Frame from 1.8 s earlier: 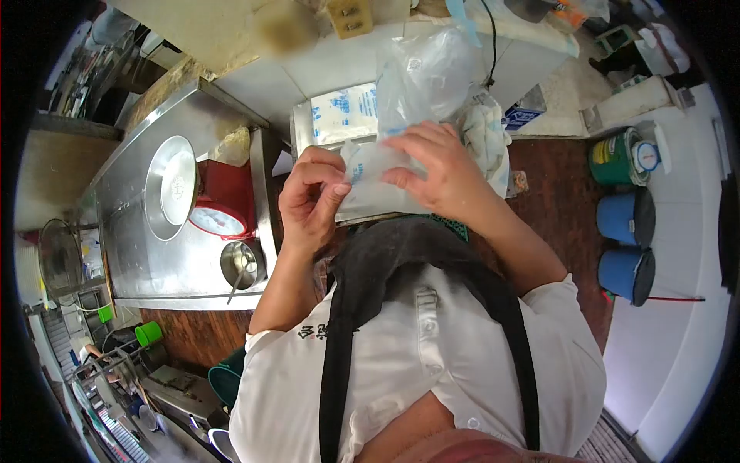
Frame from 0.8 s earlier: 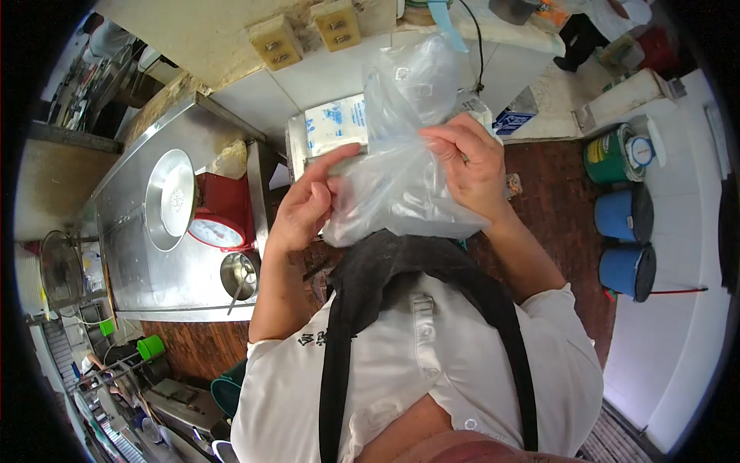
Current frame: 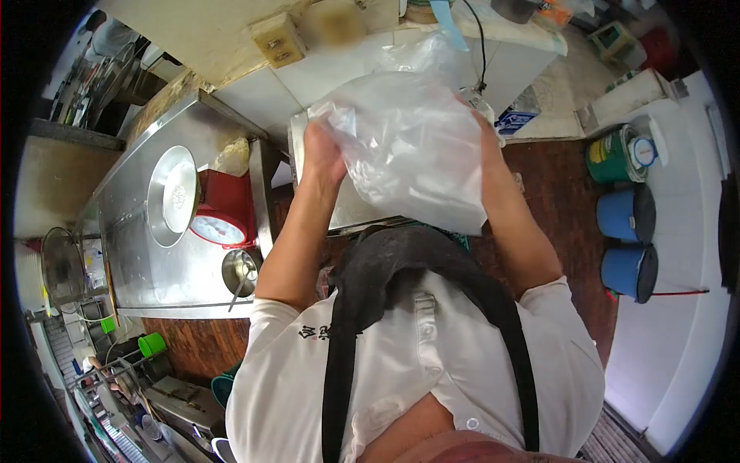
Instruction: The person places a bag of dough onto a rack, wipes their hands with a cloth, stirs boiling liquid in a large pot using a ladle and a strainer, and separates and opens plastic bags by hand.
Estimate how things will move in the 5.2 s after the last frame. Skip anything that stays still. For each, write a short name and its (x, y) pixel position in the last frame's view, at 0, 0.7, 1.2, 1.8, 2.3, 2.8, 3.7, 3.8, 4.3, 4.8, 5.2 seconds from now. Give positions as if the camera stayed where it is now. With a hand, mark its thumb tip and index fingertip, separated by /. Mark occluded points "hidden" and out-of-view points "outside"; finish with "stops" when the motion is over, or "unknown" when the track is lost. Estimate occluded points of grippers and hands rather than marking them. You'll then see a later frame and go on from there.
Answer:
bunch of clear plastic bags with blue print: (407, 148) (401, 155) (407, 155) (397, 130) (403, 146) (386, 161) (397, 162) stops
blue strip of sticker labels: (449, 25) (449, 25) (449, 25) (449, 25) (449, 25) (449, 25) (450, 18) (449, 21) (507, 17) (554, 117) (435, 122)
left hand: (325, 103)/(345, 99) (376, 164)/(378, 161) (384, 183)/(374, 161) (372, 201)/(356, 188) (380, 188)/(345, 154) (386, 197)/(363, 168) outside outside outside (548, 95)/(523, 128) (484, 167)/(487, 154)
right hand: (457, 95)/(440, 94) (426, 164)/(429, 152) (437, 173)/(429, 153) (428, 311)/(426, 290) (447, 147)/(449, 118) (480, 40)/(489, 39) (452, 5)/(441, 3) (448, 5)/(438, 4) (509, 18)/(508, 3) (561, 117)/(567, 85) (488, 154)/(501, 119)

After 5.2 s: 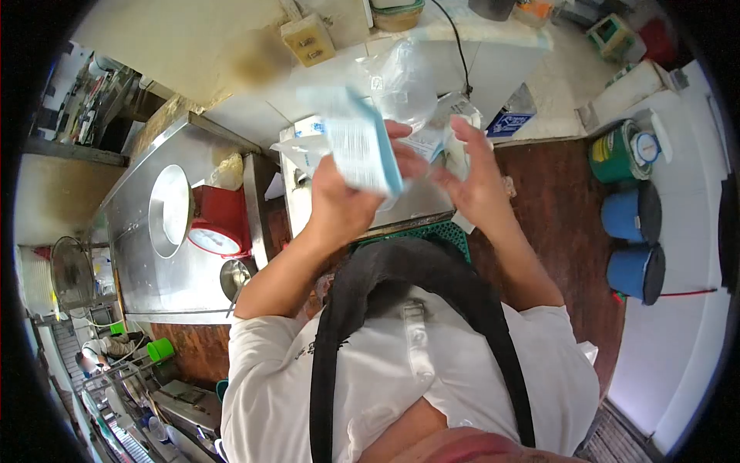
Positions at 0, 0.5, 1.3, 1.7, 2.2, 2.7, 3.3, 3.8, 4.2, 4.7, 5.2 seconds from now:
bunch of clear plastic bags with blue print: (303, 153) (303, 153) (303, 153) (303, 153) (303, 153) (303, 153) (348, 165) (352, 162) (362, 166) (356, 163) (365, 185)
blue strip of sticker labels: (361, 141) (386, 247) (349, 235) (345, 223) (349, 221) (352, 211) (388, 229) (349, 213) (347, 219) (348, 220) (270, 193)
small white sticker label: hidden hidden hidden hidden hidden (370, 196) hidden hidden hidden (371, 159) hidden
left hand: (411, 182)/(414, 168) (332, 208)/(338, 180) (356, 214)/(356, 201) (349, 204)/(354, 194) (348, 213)/(348, 201) (334, 213)/(338, 205) (357, 217)/(345, 197) (327, 160)/(313, 141) (345, 155)/(332, 141) (335, 161)/(317, 146) (247, 158)/(251, 151)
right hand: (438, 164)/(454, 126) (379, 197)/(379, 166) (364, 209)/(358, 184) (358, 207)/(354, 193) (353, 204)/(355, 192) (380, 192)/(382, 187) (391, 166)/(385, 163) (381, 169)/(375, 160) (377, 156)/(396, 136) (366, 171)/(404, 131) (395, 165)/(401, 153)

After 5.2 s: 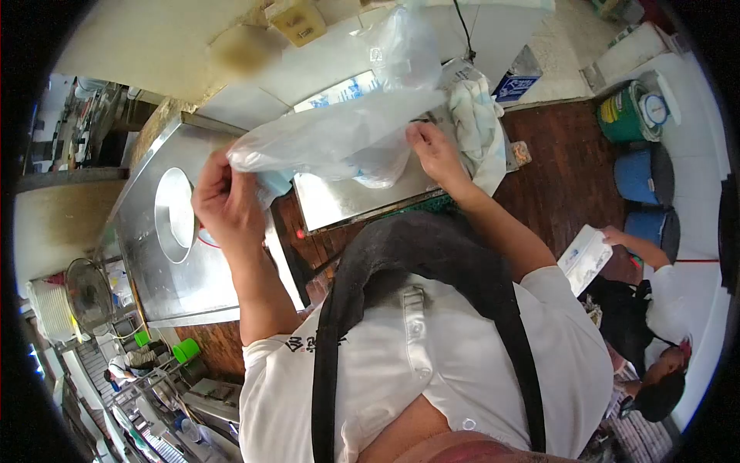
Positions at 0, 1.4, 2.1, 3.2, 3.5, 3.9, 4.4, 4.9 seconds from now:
bunch of clear plastic bags with blue print: (376, 162) (363, 135) (363, 135) (363, 135) (363, 135) (363, 135) (363, 135) (361, 146)
clear plastic bag: (330, 137) (493, 77) (452, 0) (391, 56) (396, 68) (396, 56) (400, 62) (400, 62)
blue strip of sticker labels: (273, 185) (312, 132) (342, 73) hidden hidden hidden (283, 185) (317, 181)
small white sticker label: hidden (535, 92) hidden (408, 58) hidden hidden hidden (413, 61)
left hand: (243, 150)/(247, 142) (347, 91)/(354, 91) (356, 19)/(367, 29) (368, 72)/(374, 71) (373, 63)/(378, 61) (358, 82)/(362, 78) (295, 152)/(293, 133) (373, 172)/(353, 161)
right hand: (406, 138)/(410, 125) outside outside (426, 65)/(430, 68) (438, 74)/(437, 73) (419, 81)/(426, 54) (404, 129)/(405, 85) (397, 163)/(401, 124)

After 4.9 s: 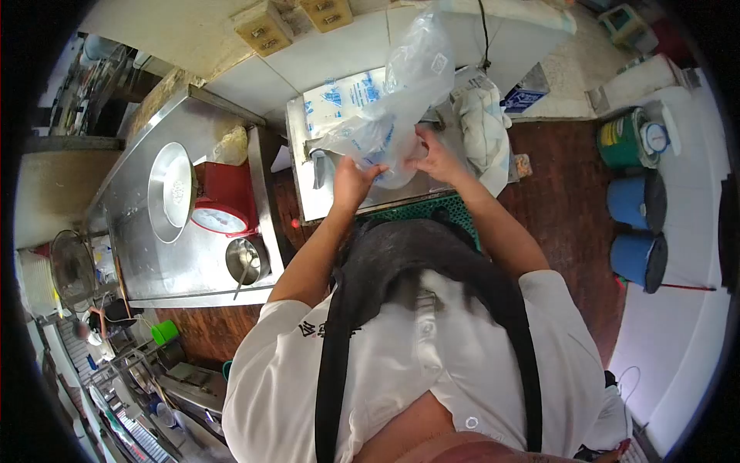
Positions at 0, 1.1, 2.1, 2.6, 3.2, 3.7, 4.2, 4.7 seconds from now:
bunch of clear plastic bags with blue print: (372, 141) (371, 131) (371, 131) (374, 135) (388, 138) (389, 136) hidden hidden
clear plastic bag: hidden hidden hidden hidden hidden hidden (428, 176) (420, 212)
blue strip of sticker labels: (324, 171) (383, 192) (378, 192) (312, 184) (337, 172) (339, 174) (347, 202) (338, 159)
small white sticker label: hidden hidden (403, 172) hidden hidden (393, 141) hidden hidden
left hand: (381, 168)/(362, 155) (374, 191)/(374, 187) (362, 189)/(363, 177) (345, 128)/(340, 108) (383, 117)/(367, 105) (356, 132)/(340, 121) (336, 263)/(347, 242) (371, 125)/(376, 94)
right hand: (407, 162)/(415, 124) (415, 170)/(425, 151) (416, 167)/(419, 163) (396, 166)/(392, 149) (387, 149)/(414, 121) (441, 125)/(443, 120) (436, 123)/(432, 117) (433, 108)/(428, 102)

